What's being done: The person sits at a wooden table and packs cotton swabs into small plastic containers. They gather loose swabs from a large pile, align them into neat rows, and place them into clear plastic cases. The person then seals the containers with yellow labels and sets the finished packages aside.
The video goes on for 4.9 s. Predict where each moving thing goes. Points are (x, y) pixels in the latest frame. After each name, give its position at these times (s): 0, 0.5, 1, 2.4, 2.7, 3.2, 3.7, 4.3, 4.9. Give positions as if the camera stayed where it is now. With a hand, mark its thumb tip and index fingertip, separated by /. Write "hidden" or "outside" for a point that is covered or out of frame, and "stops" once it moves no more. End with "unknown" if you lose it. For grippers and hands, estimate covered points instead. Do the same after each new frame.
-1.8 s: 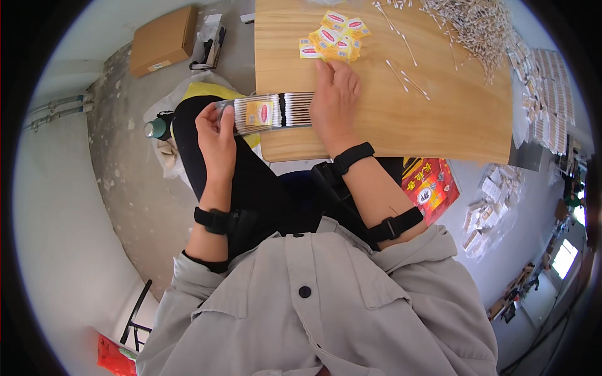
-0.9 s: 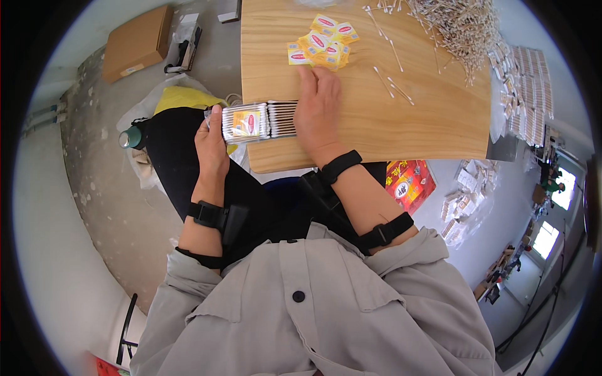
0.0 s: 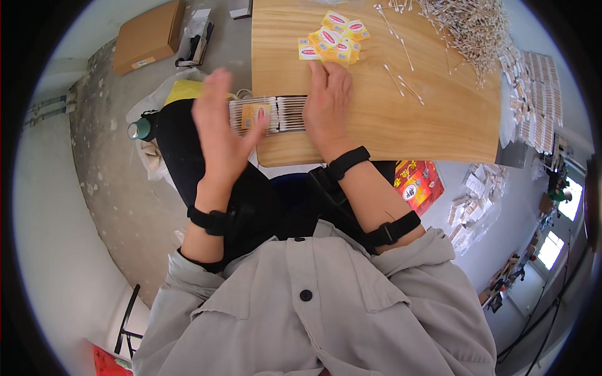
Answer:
left hand: (261, 112)/(230, 72) (225, 99)/(239, 104) (225, 99)/(237, 104) (224, 103)/(235, 108) (243, 117)/(223, 97) (378, 121)/(386, 88) (380, 125)/(387, 92) (382, 128)/(387, 93) (377, 125)/(384, 91)
right hand: (315, 83)/(314, 62) (315, 82)/(312, 64) (288, 84)/(288, 63) (276, 104)/(283, 82) (416, 101)/(426, 94) (404, 62)/(412, 60) (378, 34)/(386, 28) (391, 28)/(393, 24) (445, 62)/(455, 63)

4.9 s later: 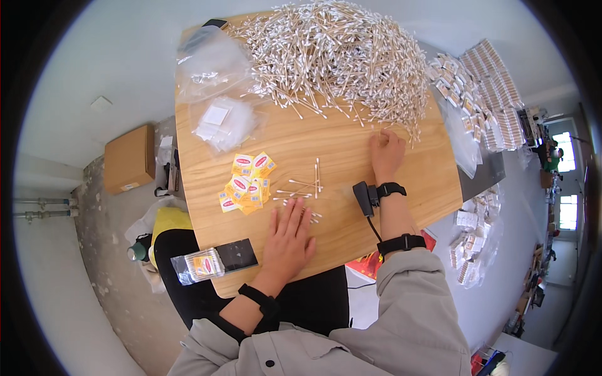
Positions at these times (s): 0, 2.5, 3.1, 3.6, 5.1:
row of cotton swabs: (299, 199) (311, 198) (317, 217) (317, 218) (309, 224)
left hand: (311, 239)/(308, 208) (315, 221)/(308, 165) (324, 248)/(308, 203) (324, 241)/(304, 191) (319, 259)/(299, 212)
right hand: (373, 137)/(384, 132) (318, 179)/(320, 177) (329, 176)/(323, 172) (356, 199)/(345, 184) (346, 207)/(338, 191)

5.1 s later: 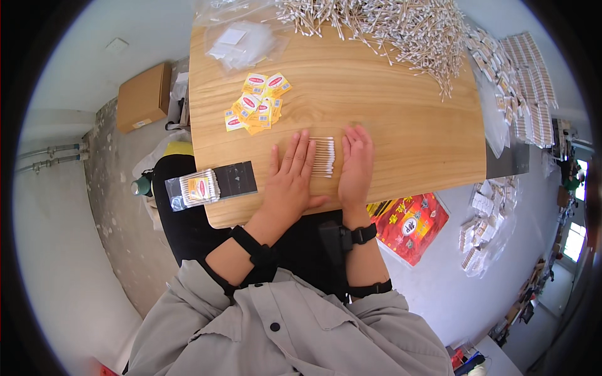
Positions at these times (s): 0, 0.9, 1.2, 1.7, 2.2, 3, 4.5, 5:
row of cotton swabs: (321, 157) (320, 158) (322, 160) (319, 161) (305, 163) (281, 167) (256, 172) (244, 177)
single cotton swab: hidden (314, 126) (321, 131) (330, 112) stops
right hand: (364, 142)/(356, 126) (335, 131)/(340, 117) (330, 125)/(332, 117) (335, 134)/(339, 129) (327, 137)/(332, 127) (301, 144)/(291, 129) (265, 144)/(261, 121) (251, 145)/(250, 125)

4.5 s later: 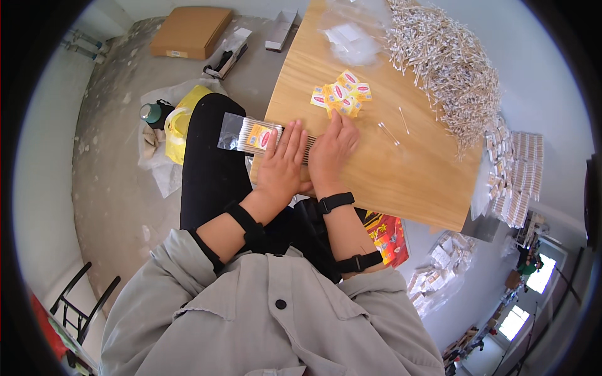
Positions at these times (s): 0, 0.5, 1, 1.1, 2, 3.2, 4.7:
row of cotton swabs: (307, 149) (300, 148) (295, 148) (294, 148) (295, 147) (293, 146) hidden
left hand: (312, 179)/(302, 131) (300, 181)/(301, 132) (268, 158)/(262, 110) (277, 165)/(281, 116) (239, 120)/(247, 131) (241, 116)/(249, 125) (246, 115)/(247, 133)
right hand: (327, 131)/(335, 111) (317, 125)/(326, 109) (320, 126)/(326, 110) (320, 126)/(327, 110) (321, 125)/(327, 111) (321, 138)/(324, 125) (289, 117)/(287, 104)

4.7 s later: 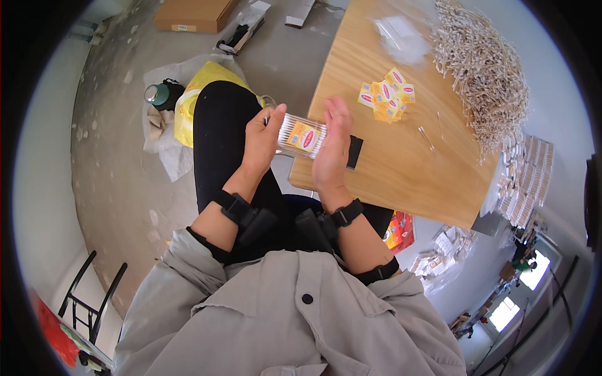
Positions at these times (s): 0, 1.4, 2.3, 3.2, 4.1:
clear swab packet with yellow label: (301, 135) (280, 130) (284, 163) (347, 148) (376, 170)
left hand: (283, 105)/(283, 125) (297, 131)/(296, 125) (301, 168)/(302, 147) (364, 148)/(364, 138) (365, 172)/(368, 159)
right hand: (338, 117)/(332, 98) (313, 114)/(300, 93) (324, 182)/(328, 169) (350, 190)/(362, 181) (388, 181)/(392, 174)

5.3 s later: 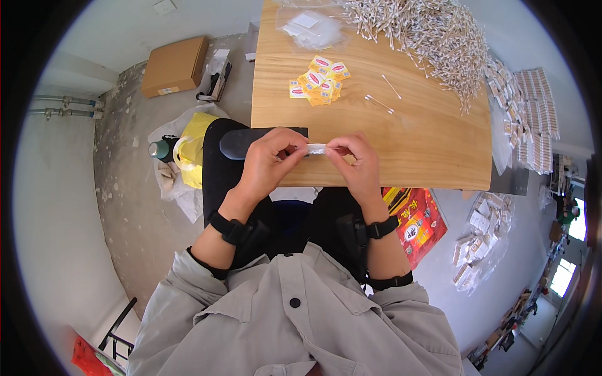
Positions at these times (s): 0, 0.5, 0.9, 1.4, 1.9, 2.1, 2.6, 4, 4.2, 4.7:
clear swab packet with yellow label: (316, 149) (314, 150) (312, 150) (306, 152) (308, 149) (301, 147) (305, 140) (308, 139) (306, 147) (308, 153)
left hand: (302, 152)/(303, 148) (308, 152)/(309, 148) (313, 149)/(311, 148) (301, 143)/(309, 146) (299, 138)/(309, 144) (315, 141)/(308, 145) (300, 132)/(303, 145) (307, 149)/(304, 139) (300, 155)/(300, 143) (302, 160)/(303, 152)
right hand: (328, 151)/(330, 145) (318, 153)/(320, 146) (316, 151)/(315, 144) (317, 139)/(311, 145) (323, 133)/(313, 142) (322, 131)/(314, 140) (323, 127)/(315, 138) (320, 133)/(311, 135) (311, 157)/(313, 140) (312, 162)/(310, 149)

